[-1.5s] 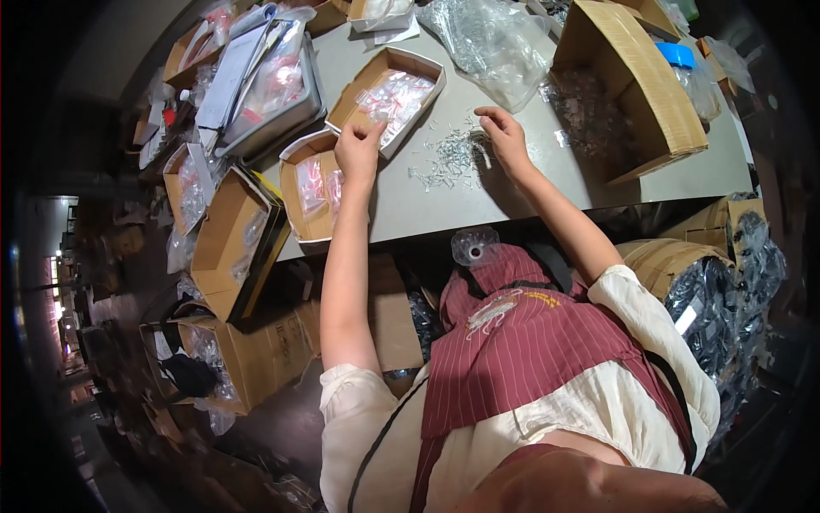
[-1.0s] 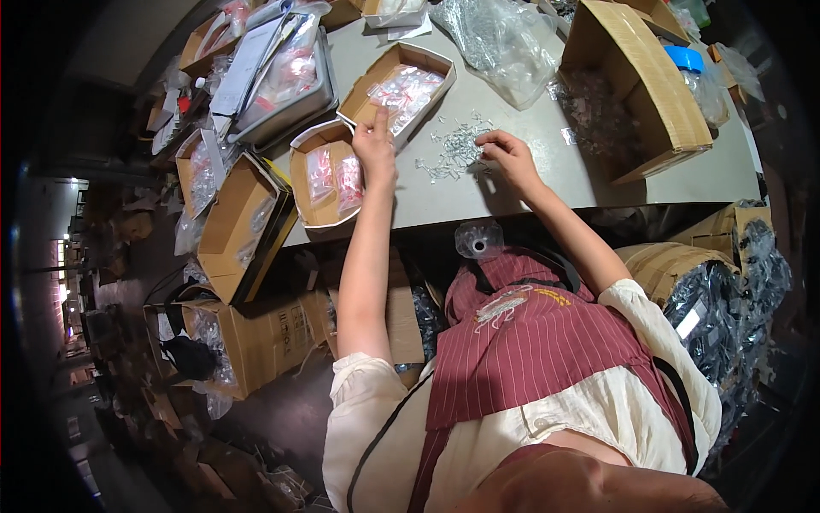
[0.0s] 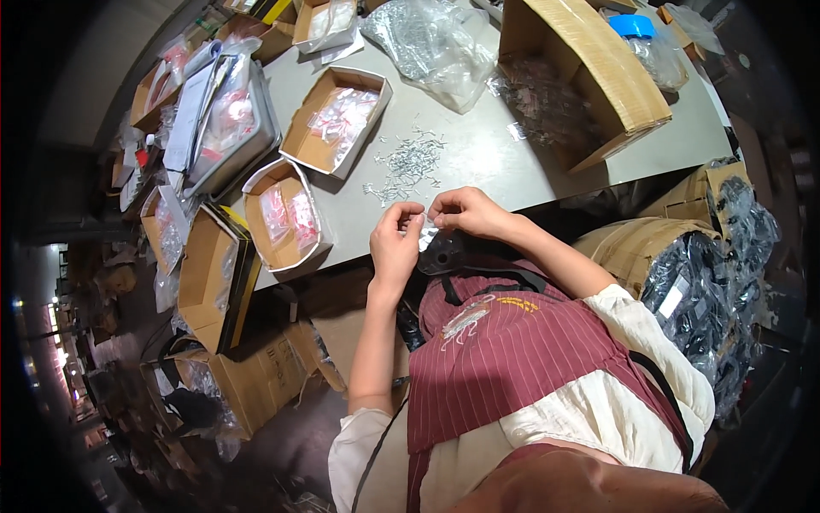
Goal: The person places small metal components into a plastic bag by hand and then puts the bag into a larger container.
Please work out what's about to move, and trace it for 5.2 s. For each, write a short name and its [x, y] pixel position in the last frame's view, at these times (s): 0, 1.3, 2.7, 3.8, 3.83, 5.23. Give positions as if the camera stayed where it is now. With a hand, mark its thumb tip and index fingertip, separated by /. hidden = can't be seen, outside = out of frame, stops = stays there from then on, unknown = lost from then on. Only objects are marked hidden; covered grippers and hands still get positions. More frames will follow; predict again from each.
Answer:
left hand: [419, 217]/[417, 211] [428, 245]/[422, 249] [411, 246]/[408, 238] [413, 273]/[399, 291] [413, 279]/[398, 296] [466, 247]/[457, 241]
right hand: [435, 221]/[434, 219] [435, 238]/[445, 232] [438, 241]/[432, 235] [440, 198]/[437, 168] [440, 190]/[443, 154] [462, 189]/[454, 178]

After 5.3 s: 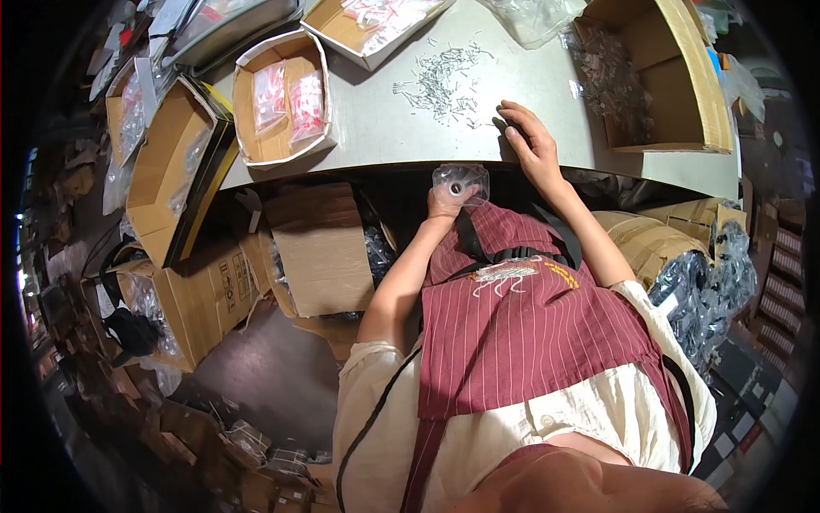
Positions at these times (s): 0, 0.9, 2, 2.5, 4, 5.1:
left hand: [473, 188]/[462, 179] [469, 175]/[464, 167] stops
right hand: [509, 130]/[502, 112] [491, 138]/[483, 116] [498, 140]/[483, 124] [499, 142]/[479, 123] [495, 138]/[483, 128] [493, 150]/[468, 131]

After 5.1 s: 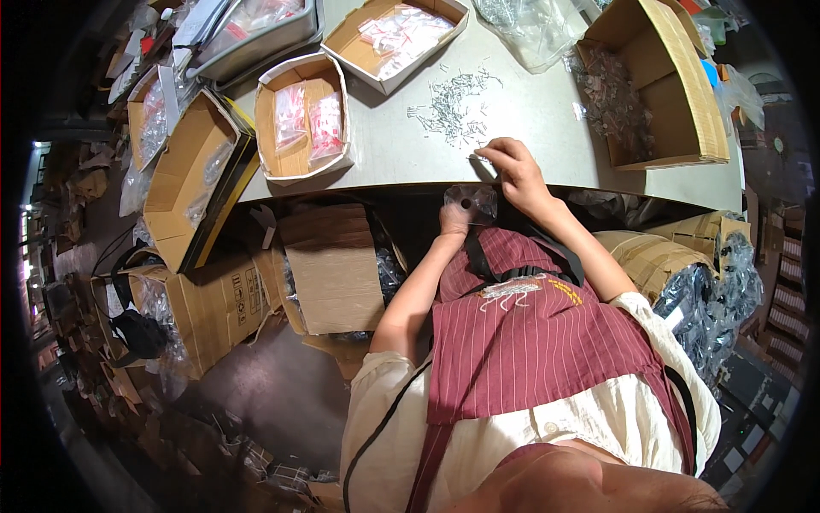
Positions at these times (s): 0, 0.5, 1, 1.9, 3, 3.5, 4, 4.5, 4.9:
right hand: [501, 172]/[478, 154] [487, 168]/[472, 157] [510, 168]/[502, 165] [497, 150]/[482, 136] [503, 150]/[488, 131] [509, 154]/[493, 137] [509, 153]/[493, 136] [513, 154]/[495, 135] [514, 147]/[499, 131]

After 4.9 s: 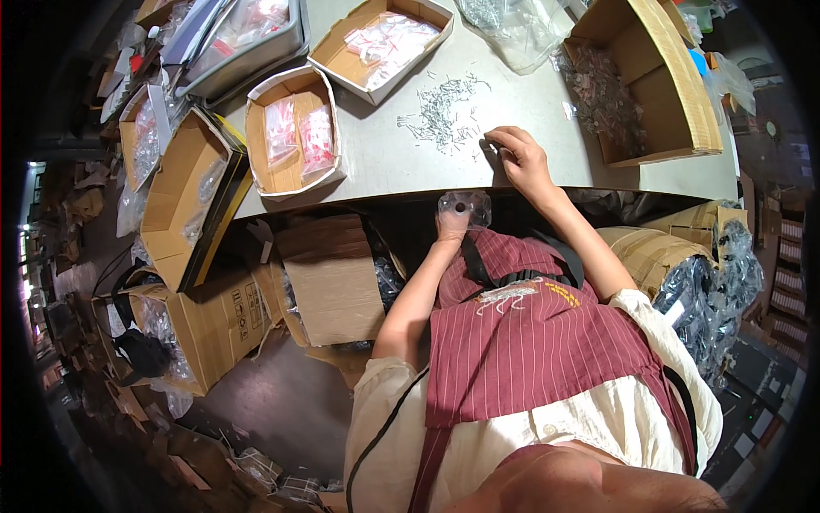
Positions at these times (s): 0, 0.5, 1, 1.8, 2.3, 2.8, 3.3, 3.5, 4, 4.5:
small bunch of silver metal pins: hidden hidden hidden [462, 141] [472, 153] [479, 158] [479, 158] [482, 160] [483, 165] hidden
right hand: [505, 150]/[489, 136] [484, 198]/[468, 190] [493, 155]/[475, 133] [505, 158]/[490, 144] [491, 173]/[473, 152] [512, 156]/[496, 140] [509, 166]/[493, 151] [501, 167]/[491, 154] [492, 167]/[490, 159] [484, 160]/[484, 147]

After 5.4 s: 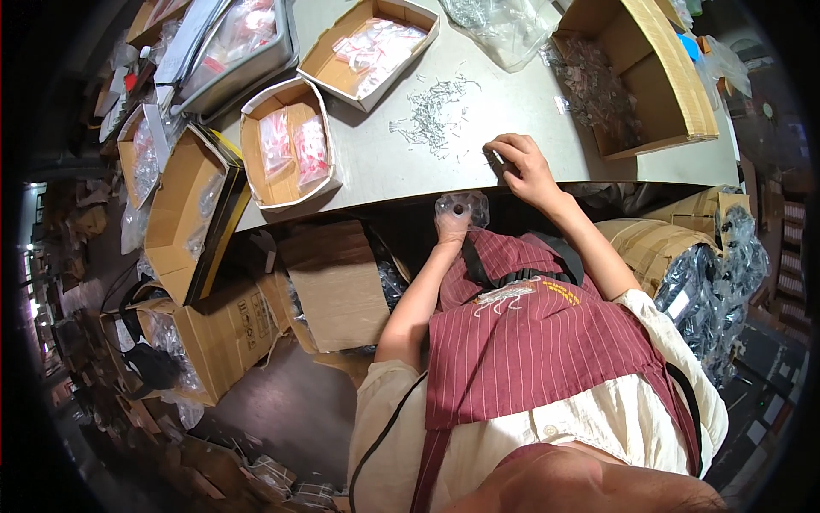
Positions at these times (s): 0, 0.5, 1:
right hand: [512, 167]/[491, 144] [492, 167]/[484, 161] [485, 157]/[473, 147]

